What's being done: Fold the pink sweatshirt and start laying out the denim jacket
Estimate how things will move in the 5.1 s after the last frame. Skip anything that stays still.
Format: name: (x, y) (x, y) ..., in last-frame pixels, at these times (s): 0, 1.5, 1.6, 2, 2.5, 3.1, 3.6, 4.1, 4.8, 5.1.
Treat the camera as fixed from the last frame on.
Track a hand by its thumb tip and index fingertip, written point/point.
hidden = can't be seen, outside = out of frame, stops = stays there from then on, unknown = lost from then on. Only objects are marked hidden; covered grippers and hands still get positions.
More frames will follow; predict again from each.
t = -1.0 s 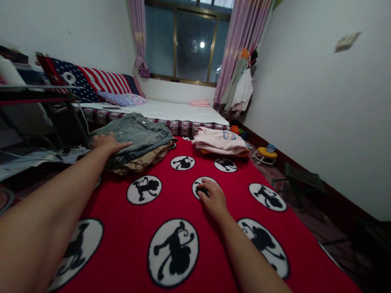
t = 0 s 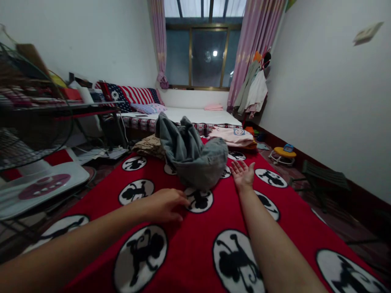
blue denim jacket: hidden (185, 184) (185, 184) (185, 180) (197, 193) (206, 203) (205, 208) stops
brown patterned garment: (150, 146) (150, 146) (150, 146) (150, 146) (150, 146) (150, 146) (164, 141) stops
right hand: (253, 161)/(238, 160) (229, 161)/(233, 160) (237, 158)/(239, 154) (160, 207)/(164, 186) (271, 172)/(273, 180) (224, 173)/(223, 168) (224, 176)/(222, 177) (225, 178)/(222, 177) (227, 177)/(225, 176) (235, 197)/(231, 184)

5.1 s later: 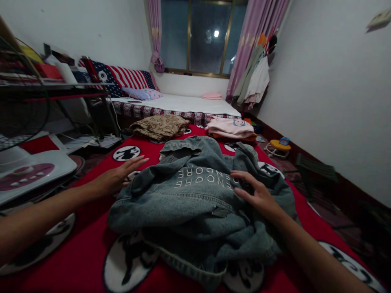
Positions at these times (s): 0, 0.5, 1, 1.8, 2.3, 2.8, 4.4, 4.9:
blue denim jacket: (202, 199) (206, 200) (215, 205) (231, 200) (226, 191) (223, 169) (188, 190) (187, 191)
left hand: (137, 182)/(147, 161) (140, 186)/(150, 181) (215, 181)/(222, 180) (224, 232)/(237, 206) (206, 224)/(216, 222) unknown
right hand: (236, 191)/(231, 177) (247, 246)/(237, 194) (224, 163)/(219, 138) (216, 153)/(218, 148) (242, 150)/(247, 150) (246, 148)/(256, 147) (235, 185)/(234, 177) (190, 203)/(192, 197)

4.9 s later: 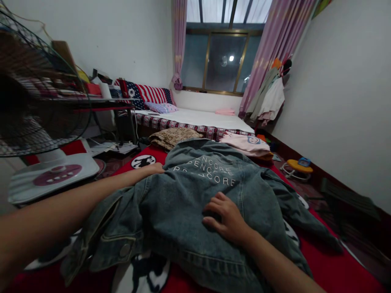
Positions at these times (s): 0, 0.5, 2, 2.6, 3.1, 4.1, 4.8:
blue denim jacket: (199, 208) (188, 200) (191, 223) (196, 209) (194, 206) (189, 208) (194, 203)
right hand: (202, 222)/(203, 216) (206, 222)/(207, 220) (290, 269)/(278, 249) (260, 176)/(265, 169) (258, 170)/(256, 167) (252, 166)/(249, 164) (253, 151)/(248, 149)

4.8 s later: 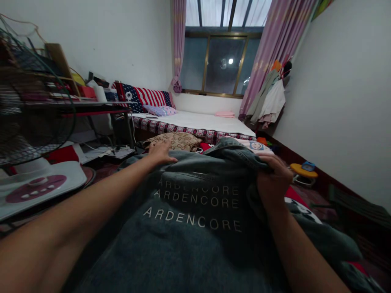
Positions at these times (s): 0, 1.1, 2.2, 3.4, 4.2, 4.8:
blue denim jacket: (189, 224) (192, 235) (186, 221) (180, 213) (188, 209) (199, 218)
left hand: (176, 159)/(172, 141) (165, 184)/(171, 180) (192, 190)/(192, 178) (252, 229)/(246, 221) (271, 268)/(274, 243) (126, 249)/(137, 212)
right hand: (258, 164)/(252, 161) (257, 173)/(253, 167) (276, 187)/(276, 181) outside/(292, 267) outside/(330, 274) outside/(305, 268)

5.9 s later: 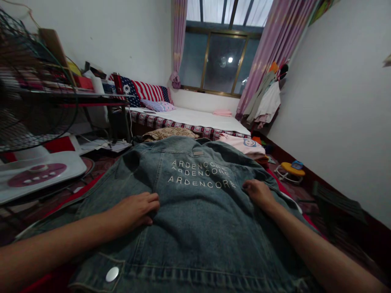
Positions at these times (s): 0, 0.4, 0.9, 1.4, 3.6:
blue denim jacket: (192, 212) (195, 212) (191, 204) (193, 205) (200, 195)
left hand: (147, 220)/(153, 218) (177, 189)/(173, 192) (189, 159)/(190, 153) (189, 159)/(190, 153) (197, 157)/(197, 148)
right hand: (249, 187)/(244, 185) (247, 174)/(243, 175) (216, 166)/(221, 162) (217, 166)/(219, 163) (219, 161)/(221, 166)

